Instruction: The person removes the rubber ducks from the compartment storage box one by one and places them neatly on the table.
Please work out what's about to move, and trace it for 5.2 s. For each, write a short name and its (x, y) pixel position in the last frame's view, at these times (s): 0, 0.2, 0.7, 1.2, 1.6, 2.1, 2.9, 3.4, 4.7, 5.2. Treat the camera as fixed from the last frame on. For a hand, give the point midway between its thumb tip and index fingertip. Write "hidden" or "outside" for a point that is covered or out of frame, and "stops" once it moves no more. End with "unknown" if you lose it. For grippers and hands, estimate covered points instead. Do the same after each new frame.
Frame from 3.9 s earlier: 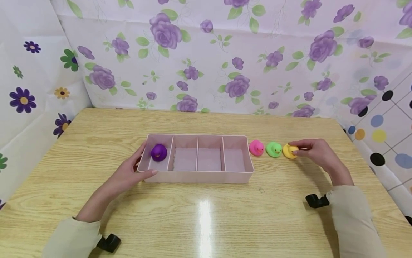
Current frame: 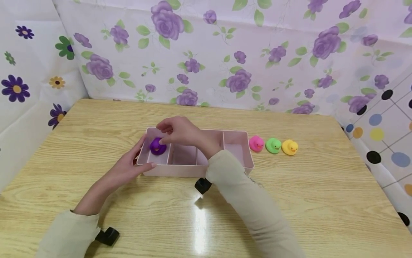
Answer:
purple rubber duck: (158, 146) (158, 146) (157, 148) (156, 147) (155, 146) (155, 144) (159, 142) (168, 141) (204, 138) (219, 138)
right hand: (158, 135) (153, 136) (150, 144) (150, 145) (149, 146) (147, 142) (153, 143) (161, 139) (199, 137) (214, 135)

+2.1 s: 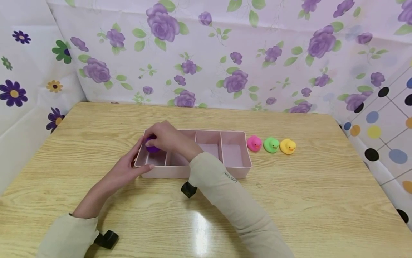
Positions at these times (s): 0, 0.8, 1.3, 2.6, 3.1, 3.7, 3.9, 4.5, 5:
purple rubber duck: (153, 145) (157, 144) (166, 142) (202, 139) (216, 138) (235, 134) (241, 133) (261, 132) (279, 133)
right hand: (144, 144) (150, 144) (158, 141) (196, 138) (211, 136) (232, 132) (238, 131) (258, 128) (275, 129)

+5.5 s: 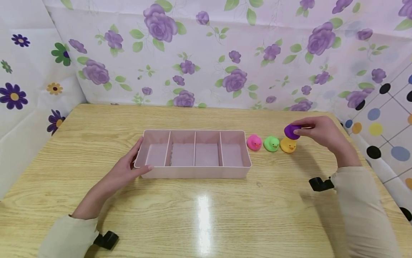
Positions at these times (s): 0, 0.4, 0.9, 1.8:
purple rubber duck: (292, 132) (301, 132) (305, 141) (305, 147)
right hand: (288, 128) (296, 127) (301, 136) (303, 137)

